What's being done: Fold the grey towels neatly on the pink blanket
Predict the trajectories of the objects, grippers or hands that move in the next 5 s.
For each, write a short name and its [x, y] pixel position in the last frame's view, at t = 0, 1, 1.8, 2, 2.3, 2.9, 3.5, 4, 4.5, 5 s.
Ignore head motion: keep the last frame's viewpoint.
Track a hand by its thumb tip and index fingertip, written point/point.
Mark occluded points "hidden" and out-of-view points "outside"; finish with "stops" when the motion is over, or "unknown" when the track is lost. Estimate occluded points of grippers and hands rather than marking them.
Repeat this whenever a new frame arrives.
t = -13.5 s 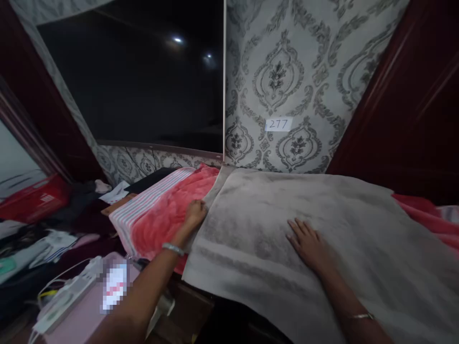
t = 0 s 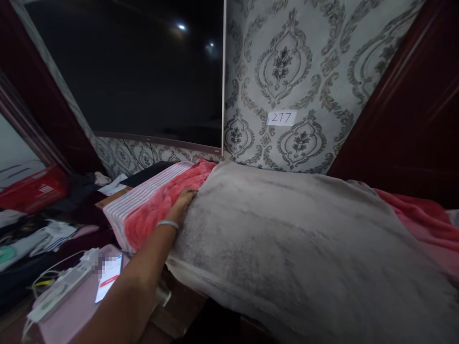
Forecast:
grey towel: [294, 234] [281, 227] [289, 233] [289, 233] [289, 233] [289, 230] [287, 224] stops
left hand: [199, 192]/[198, 192] [200, 184]/[201, 182] [252, 212]/[254, 200] [249, 216]/[251, 204] [222, 205]/[222, 196] [237, 209]/[239, 212] [237, 201]/[239, 204] [236, 200]/[239, 204] [237, 201]/[235, 205] [203, 190]/[202, 191]

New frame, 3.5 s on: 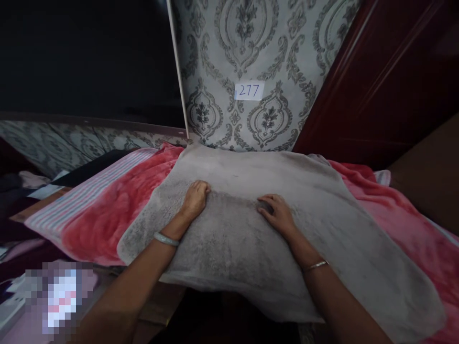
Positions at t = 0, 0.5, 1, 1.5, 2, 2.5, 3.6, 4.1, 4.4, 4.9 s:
left hand: [205, 189]/[208, 193] [204, 189]/[208, 193] [206, 190]/[205, 194] [165, 182]/[165, 183] [151, 185]/[153, 183] [158, 192]/[159, 185] [225, 197]/[226, 199] stops
right hand: [258, 207]/[257, 200] [262, 202]/[259, 205] [263, 206]/[262, 206] [262, 208]/[261, 208] [261, 207]/[261, 208] [261, 207]/[260, 208] [259, 199]/[258, 201] [364, 210]/[363, 201] [369, 218]/[379, 208] [378, 212]/[369, 206]

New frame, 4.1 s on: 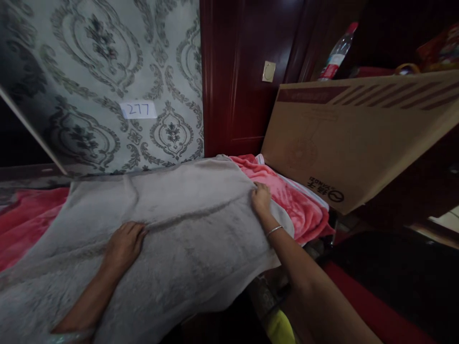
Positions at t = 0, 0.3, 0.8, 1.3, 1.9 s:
right hand: [254, 189]/[252, 183] [258, 192]/[262, 184] [261, 187]/[257, 185] [260, 189]/[257, 186] [257, 195]/[252, 184]

